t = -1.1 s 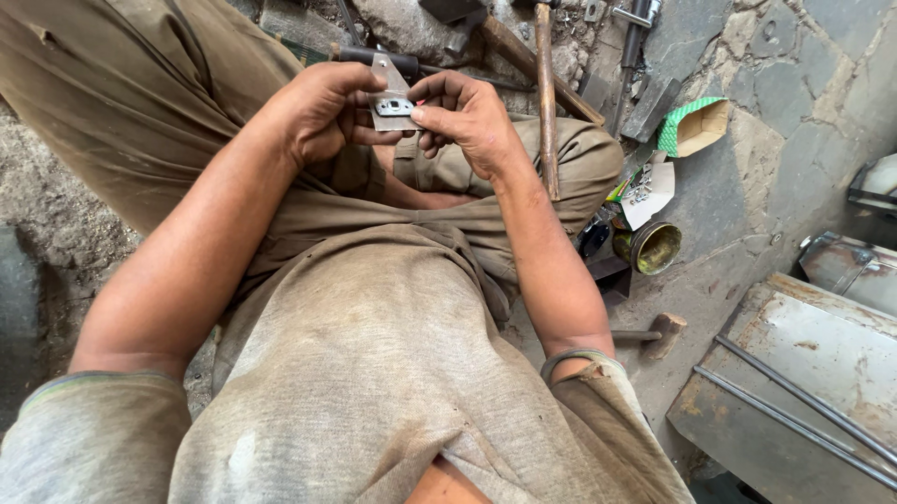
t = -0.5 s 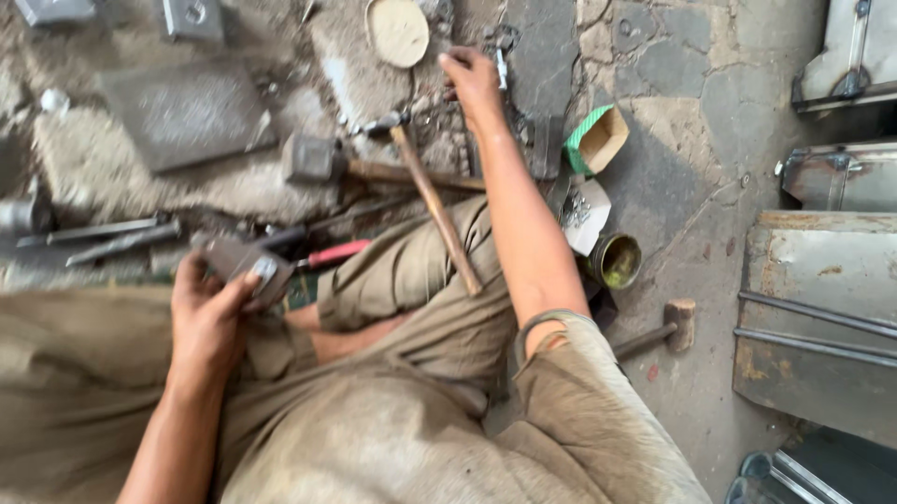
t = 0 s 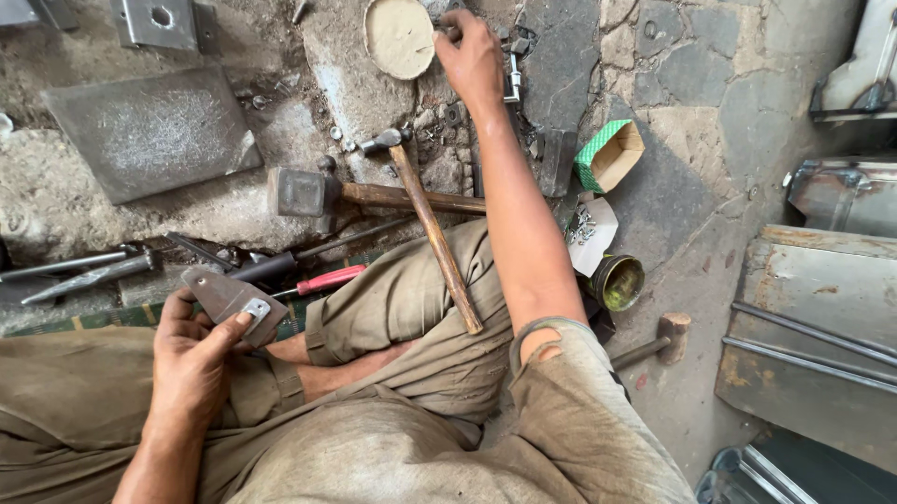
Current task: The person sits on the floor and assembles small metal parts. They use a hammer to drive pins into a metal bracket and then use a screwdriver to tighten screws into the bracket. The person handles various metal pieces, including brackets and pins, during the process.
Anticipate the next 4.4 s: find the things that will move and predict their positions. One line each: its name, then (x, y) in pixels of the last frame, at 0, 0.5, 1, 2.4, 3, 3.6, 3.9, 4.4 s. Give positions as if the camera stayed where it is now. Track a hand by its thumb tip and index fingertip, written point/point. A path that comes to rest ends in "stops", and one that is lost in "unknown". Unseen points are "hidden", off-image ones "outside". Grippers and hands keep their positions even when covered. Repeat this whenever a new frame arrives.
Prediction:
triangular metal bracket with small silver plate: (235, 304) (237, 303) (245, 303) (253, 282) (262, 265) (265, 260) stops
thin metal marking pin: (451, 32) (447, 37) (394, 24) (434, 46) (280, 286) (293, 278) (285, 304) (263, 304)
left hand: (241, 316)/(217, 283) (245, 314)/(220, 280) (248, 314)/(226, 281) (253, 293)/(229, 258) (244, 273)/(241, 246) stops
right hand: (436, 30)/(444, 17) (431, 28)/(433, 28) (382, 10)/(390, 8) (409, 39)/(422, 34) (294, 285)/(291, 282) (291, 275)/(299, 268) (283, 304)/(286, 294) (265, 307)/(268, 298)

